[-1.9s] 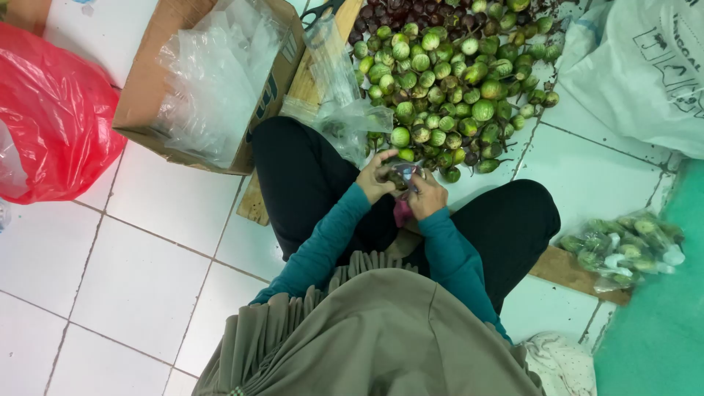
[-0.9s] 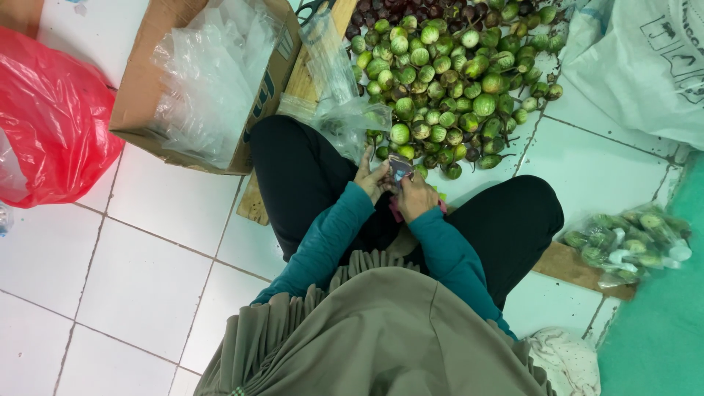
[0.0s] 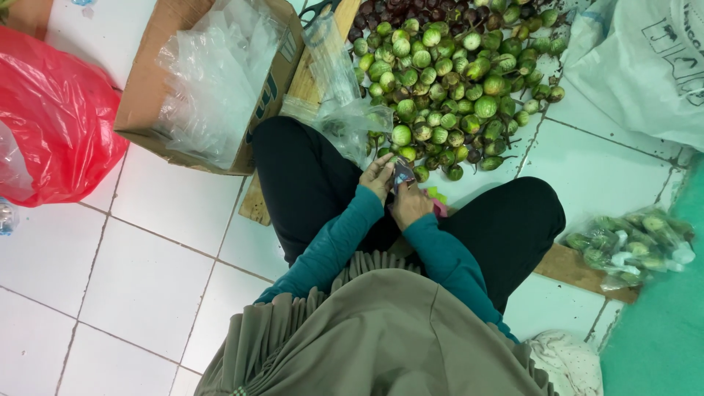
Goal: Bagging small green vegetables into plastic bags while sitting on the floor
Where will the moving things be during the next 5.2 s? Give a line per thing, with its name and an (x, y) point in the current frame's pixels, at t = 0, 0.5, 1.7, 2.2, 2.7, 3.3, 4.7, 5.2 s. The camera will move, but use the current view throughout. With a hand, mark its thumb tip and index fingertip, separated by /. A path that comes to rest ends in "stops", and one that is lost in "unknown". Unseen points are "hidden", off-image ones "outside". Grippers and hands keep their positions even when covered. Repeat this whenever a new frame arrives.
small metal cutter: (403, 174) (402, 169) (404, 167) (405, 166) (409, 168) (410, 169) (411, 169) (428, 161)
pink cloth: (438, 206) (435, 206) (400, 211) (399, 210) (399, 211) (400, 208) (399, 202) (402, 200)
left hand: (393, 161)/(392, 152) (390, 162)/(385, 152) (393, 168)/(390, 155) (398, 172)/(394, 157) (401, 173)/(383, 141) (393, 177)/(389, 149) (401, 169)/(400, 160) (401, 163)/(402, 168)
right hand: (399, 196)/(402, 187) (397, 194)/(402, 182) (400, 190)/(402, 177) (403, 185)/(406, 170) (403, 186)/(404, 173) (408, 186)/(411, 173) (407, 183)/(415, 172) (420, 174)/(428, 169)

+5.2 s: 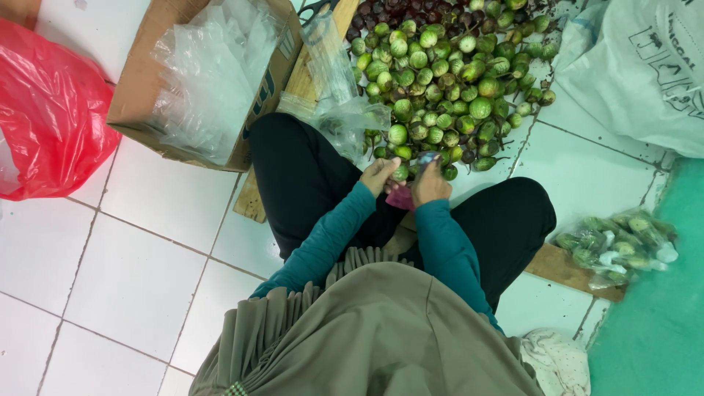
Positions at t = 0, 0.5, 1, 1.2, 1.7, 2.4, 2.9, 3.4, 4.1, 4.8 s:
small metal cutter: (427, 160) (408, 164) (409, 164) (414, 160) (404, 164) (404, 167) (398, 170) (425, 168) hidden hidden
round green eggplant: (399, 173) (396, 172) (395, 169) (395, 169) (391, 170) (389, 172) (382, 171) (382, 169) (396, 146) (394, 90)
left hand: (400, 161)/(401, 166) (395, 159)/(395, 168) (397, 158)/(395, 158) (396, 158)/(394, 156) (396, 168)/(395, 158) (396, 173)/(398, 160) (388, 166)/(386, 150) (379, 166)/(377, 154) (394, 146)/(394, 133) (359, 93)/(352, 93)
right hand: (418, 172)/(426, 168) (406, 179)/(413, 165) (407, 178)/(410, 169) (414, 175)/(418, 159) (407, 177)/(408, 165) (408, 180)/(407, 167) (397, 184)/(402, 182) (416, 173)/(426, 177) (411, 139)/(408, 137) (380, 77)/(386, 87)

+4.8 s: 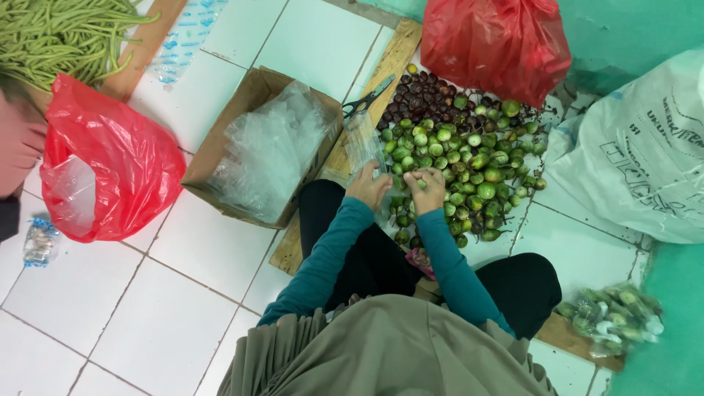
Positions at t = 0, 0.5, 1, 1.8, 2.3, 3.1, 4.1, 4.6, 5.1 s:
round green eggplant: (419, 184) hidden hidden (413, 196) (429, 210) (418, 213) hidden hidden hidden
clear plastic bag: (381, 196) (376, 195) (379, 195) (440, 177) (448, 190) (446, 189) (412, 218) (415, 229) (410, 231)
left hand: (392, 184)/(385, 183) (377, 170)/(373, 170) (389, 164)/(386, 166) (414, 217)/(407, 181) (425, 228)/(419, 195) (426, 231)/(425, 198) (426, 250)/(423, 240) (422, 249)/(417, 238) (418, 249)/(412, 233)
right hand: (409, 174)/(412, 180) (379, 160)/(379, 161) (389, 179)/(421, 141) (425, 176)/(423, 182) (440, 186)/(443, 186) (438, 197)/(446, 194) (404, 223)/(412, 201) (444, 214)/(451, 195) (418, 234)/(419, 221)

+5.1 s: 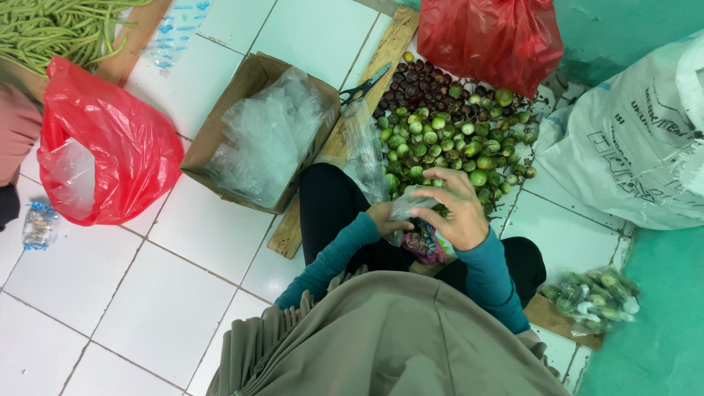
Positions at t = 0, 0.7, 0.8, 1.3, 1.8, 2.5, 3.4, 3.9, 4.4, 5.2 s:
clear plastic bag: (406, 209) (401, 213) (398, 213) (399, 205) (401, 202) (402, 205) (399, 204) (404, 209) (391, 226) (408, 221)
left hand: (413, 227)/(407, 213) (408, 227)/(401, 225) (415, 232)/(406, 228) (415, 231)/(420, 227) (414, 230)/(420, 228) (411, 230)/(403, 233) (401, 223)/(393, 238) (394, 218)/(399, 233) (393, 220)/(391, 235) (395, 230)/(391, 244)
right hand: (414, 207)/(415, 194) (420, 206)/(424, 204) (414, 210)/(417, 210) (415, 210)/(418, 178) (430, 192)/(434, 166) (456, 175)/(454, 169) (438, 184)/(440, 165) (425, 189)/(428, 186) (396, 226)/(386, 205) (469, 190)/(480, 183)

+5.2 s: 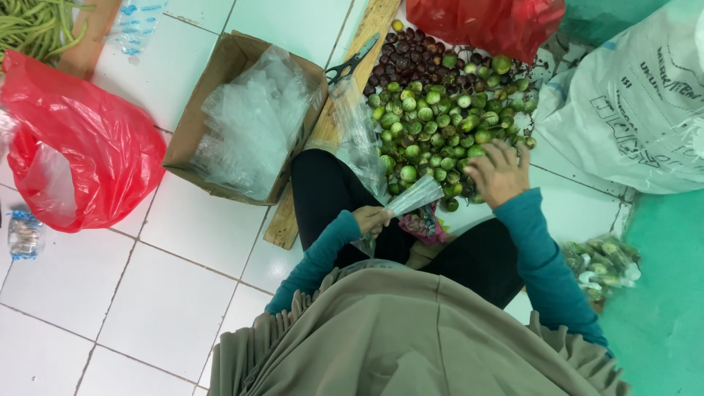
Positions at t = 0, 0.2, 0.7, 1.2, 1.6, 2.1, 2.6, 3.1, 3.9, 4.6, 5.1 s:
clear plastic bag: (403, 204) (384, 227) (388, 217) (386, 199) (386, 196) (391, 201) (390, 202) (387, 196) (396, 201) (453, 204) (623, 245)
left hand: (390, 213)/(387, 227) (400, 217)/(392, 229) (390, 211)/(390, 219) (385, 186)/(388, 174) (376, 187)/(382, 178) (391, 198)/(384, 196) (384, 190)/(380, 192) (379, 188)/(379, 187) (387, 187)/(390, 188) (440, 212)/(433, 187) (583, 265)/(581, 235)
right hand: (464, 168)/(475, 161) (399, 227)/(391, 201) (402, 208)/(403, 216) (391, 186)/(387, 187) (380, 196)/(385, 185) (393, 194)/(390, 192) (391, 189)/(391, 186) (393, 195)/(397, 173) (396, 188)/(398, 185) (438, 189)/(435, 183) (577, 235)/(577, 229)

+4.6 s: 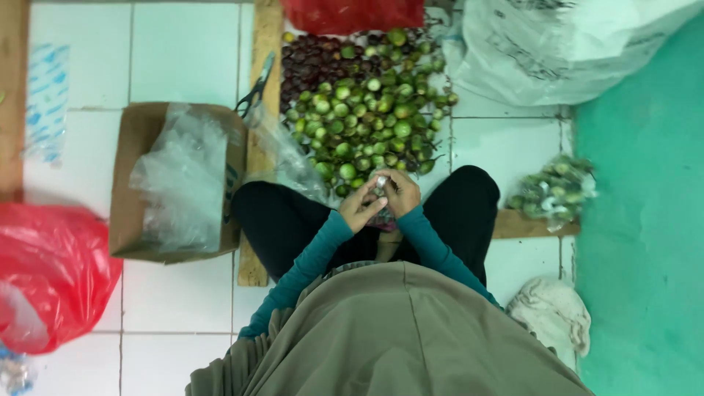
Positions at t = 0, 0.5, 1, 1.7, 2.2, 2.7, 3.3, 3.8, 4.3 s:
small metal cutter: hidden hidden hidden hidden hidden (403, 186) (418, 192) (452, 195) (472, 190)
pink cloth: (384, 223) (384, 223) (384, 223) (384, 223) (384, 223) (391, 208) (405, 215) (434, 215) (450, 217)
clear plastic bag: (381, 191) (556, 188) (550, 210) (554, 225) stops
left hand: (388, 200)/(379, 177) (539, 216)/(533, 187) (534, 216)/(522, 204) (456, 189)/(460, 187) (383, 187)/(387, 185) (367, 180)/(361, 167) (366, 164)/(370, 148) (381, 165)/(384, 155) (373, 147)/(370, 138)
right hand: (383, 177)/(377, 173) (531, 188)/(529, 181) (533, 218)/(532, 212) (467, 195)/(463, 184) (401, 190)/(395, 182) (396, 208)/(391, 189) (416, 197)/(412, 180) (453, 208)/(452, 185) (477, 200)/(480, 177)

